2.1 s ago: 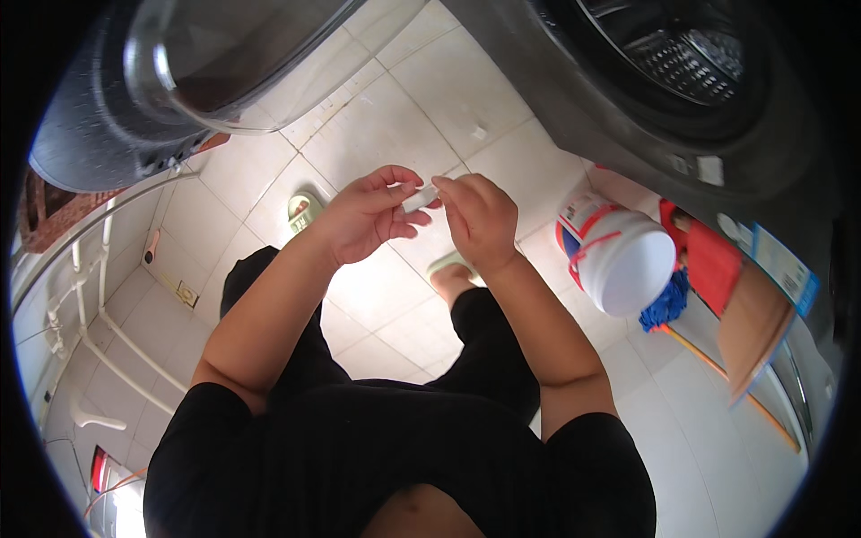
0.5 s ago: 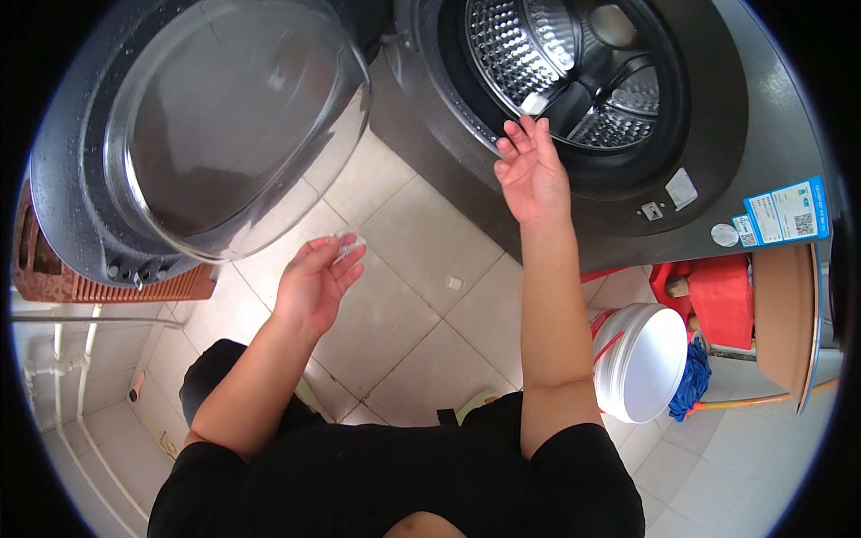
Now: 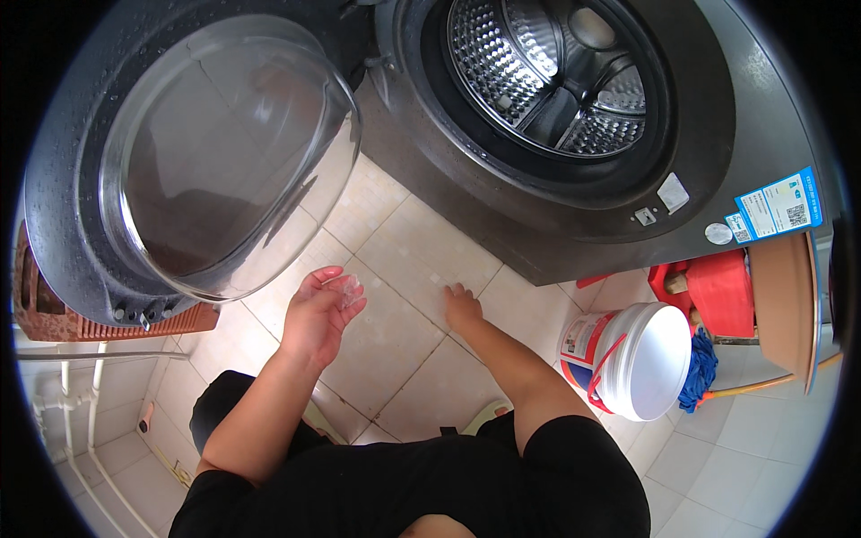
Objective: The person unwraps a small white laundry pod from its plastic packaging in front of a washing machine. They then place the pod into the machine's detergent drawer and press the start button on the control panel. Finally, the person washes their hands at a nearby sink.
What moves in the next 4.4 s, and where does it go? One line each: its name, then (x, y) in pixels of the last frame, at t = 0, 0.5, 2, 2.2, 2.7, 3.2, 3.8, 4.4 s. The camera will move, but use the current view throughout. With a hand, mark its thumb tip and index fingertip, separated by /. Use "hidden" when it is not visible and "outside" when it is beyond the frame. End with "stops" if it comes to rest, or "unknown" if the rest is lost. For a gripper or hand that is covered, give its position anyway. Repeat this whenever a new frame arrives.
white square tablet: (433, 279) (416, 266) (376, 298) (373, 296) (373, 282) (372, 266) (364, 302) hidden
clear plastic wrapper: (350, 289) (335, 286) (336, 282) (341, 287) (330, 283) (318, 279) hidden hidden
clear plastic wrapper: (433, 279) (416, 266) (376, 293) (373, 292) (368, 311) (375, 262) (363, 299) (358, 307)
left hand: (340, 290)/(338, 272) (362, 280)/(359, 277) (370, 277)/(379, 279) (364, 281)/(368, 277) (361, 303)/(367, 295) (348, 268)/(360, 257) (360, 283)/(359, 275) (353, 294)/(360, 287)
right hand: (448, 305)/(450, 290) (414, 275)/(420, 252) (394, 284)/(407, 289) (392, 284)/(405, 285) (384, 308)/(392, 306) (396, 255)/(401, 269) (373, 284)/(377, 280) (378, 304)/(382, 304)

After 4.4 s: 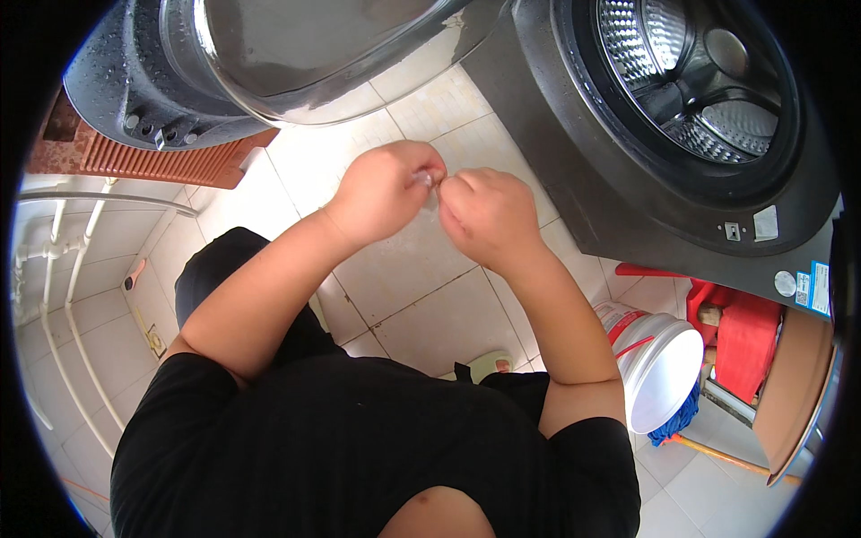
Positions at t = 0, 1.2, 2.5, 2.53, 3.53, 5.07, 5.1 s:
clear plastic wrapper: (432, 192) (456, 140) (446, 151) (446, 151) (449, 165) hidden hidden
left hand: (427, 178)/(436, 174) (450, 148)/(448, 140) (434, 145)/(442, 135) (433, 147)/(441, 135) (448, 161)/(440, 149) (443, 132)/(451, 135) (439, 132)/(447, 136)
right hand: (451, 199)/(457, 199) (461, 166)/(469, 173) (472, 175)/(480, 161) (470, 175)/(479, 161) (473, 164)/(476, 155) unknown

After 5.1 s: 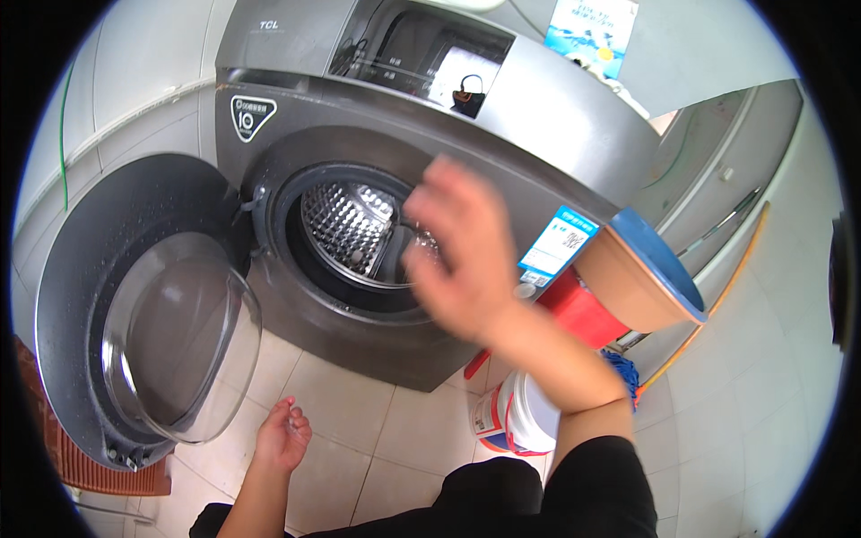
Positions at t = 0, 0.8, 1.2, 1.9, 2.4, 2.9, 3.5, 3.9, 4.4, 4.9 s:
blue and white cardboard box: (589, 34) (394, 384) (371, 420) (381, 436) (381, 436) (381, 436) (382, 436) (376, 437) stops
left hand: (283, 401)/(289, 401) (272, 410)/(278, 403) (274, 449)/(272, 452) (320, 466)/(317, 464) (342, 436)/(340, 429) (353, 440)/(354, 438) (380, 446)/(367, 447) (364, 441)/(367, 452) (365, 421)/(370, 419) (366, 426)/(366, 429)

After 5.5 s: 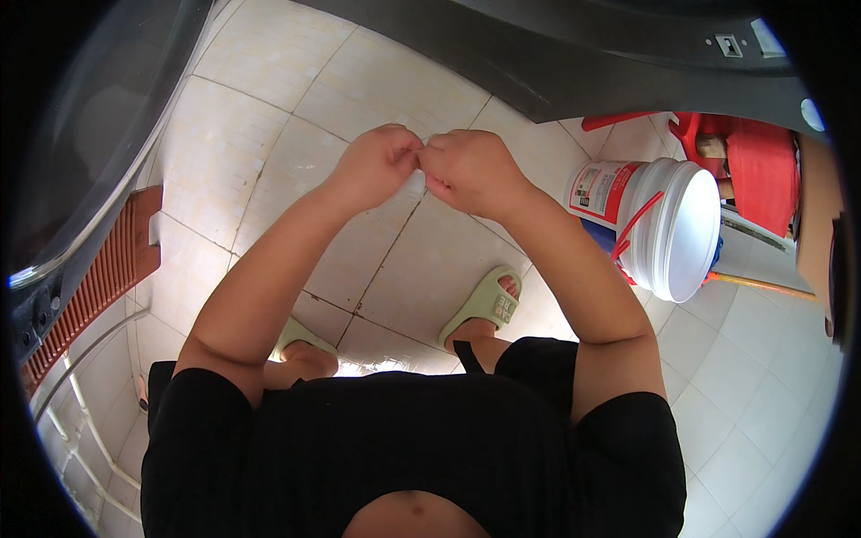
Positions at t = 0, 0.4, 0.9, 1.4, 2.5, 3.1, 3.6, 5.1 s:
white square tablet: (414, 182) (420, 171) (404, 168) (429, 108) (422, 130) (426, 110) (424, 110) outside
clear plastic wrapper: (414, 178) (420, 168) (406, 158) (425, 107) (417, 123) (395, 108) (371, 107) (239, 92)
left hand: (411, 152)/(416, 156) (407, 146)/(412, 150) (395, 132)/(401, 139) (404, 105)/(413, 104) (400, 125)/(398, 121) (387, 112)/(391, 111) (406, 101)/(404, 103) (218, 89)/(234, 96)
right hand: (438, 169)/(441, 167) (429, 155)/(439, 157) (427, 156)/(433, 160) (449, 107)/(444, 108) (415, 139)/(422, 112) (423, 119)/(424, 97) (425, 119)/(426, 107) outside

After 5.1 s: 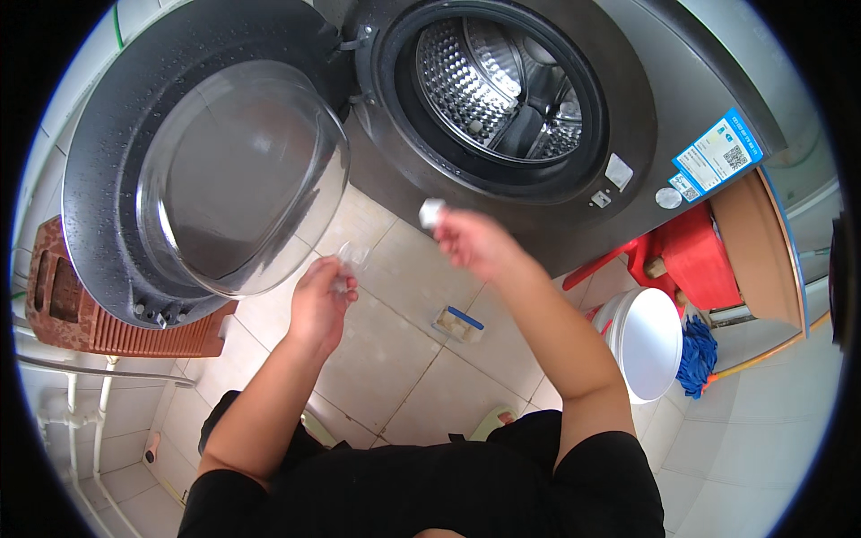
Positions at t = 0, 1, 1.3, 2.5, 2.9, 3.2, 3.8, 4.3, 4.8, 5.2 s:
white square tablet in clear wrapper: hidden hidden hidden (394, 298) (394, 326) (391, 326) (385, 327) (384, 305) (383, 282) (382, 317)
clear plastic wrapper: (347, 262) (360, 322) (351, 325) (355, 300) hidden hidden hidden hidden (343, 296) hidden
left hand: (337, 257)/(343, 263) (360, 300)/(364, 298) (345, 292)/(355, 302) (378, 291)/(381, 289) (387, 313)/(389, 312) (383, 324)/(386, 323) (374, 315)/(377, 315) (379, 325)/(383, 322) (368, 286)/(371, 286) (373, 306)/(375, 305)
right hand: (445, 207)/(441, 217) (449, 327)/(454, 327) (455, 326)/(453, 325) (400, 302)/(407, 296) (402, 317)/(415, 317) (403, 333)/(408, 330) (396, 322)/(408, 321) (404, 334)/(406, 332) (398, 285)/(400, 290) (388, 304)/(397, 303)

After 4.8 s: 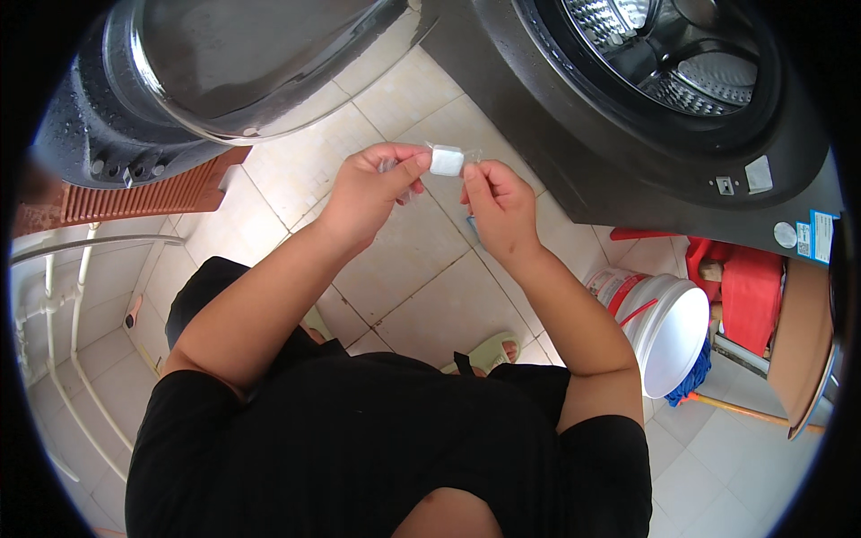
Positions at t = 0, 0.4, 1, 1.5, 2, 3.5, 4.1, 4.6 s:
white square tablet in clear wrapper: (447, 161) (433, 206) (424, 233) (428, 221) hidden (442, 213) (437, 167) (440, 209)
clear plastic wrapper: (387, 165) hidden hidden hidden hidden (396, 184) (375, 165) (395, 182)
left hand: (427, 161)/(429, 162) (425, 188)/(428, 188) (417, 214)/(421, 214) (418, 206)/(425, 207) (413, 218)/(420, 216) (430, 189)/(422, 186) (413, 155)/(417, 157) (434, 183)/(434, 181)
right hand: (466, 172)/(465, 178) (446, 191)/(457, 193) (439, 229)/(443, 228) (440, 210)/(454, 212) (435, 234)/(441, 233) (452, 186)/(443, 195) (449, 188)/(452, 187) (460, 185)/(456, 190)

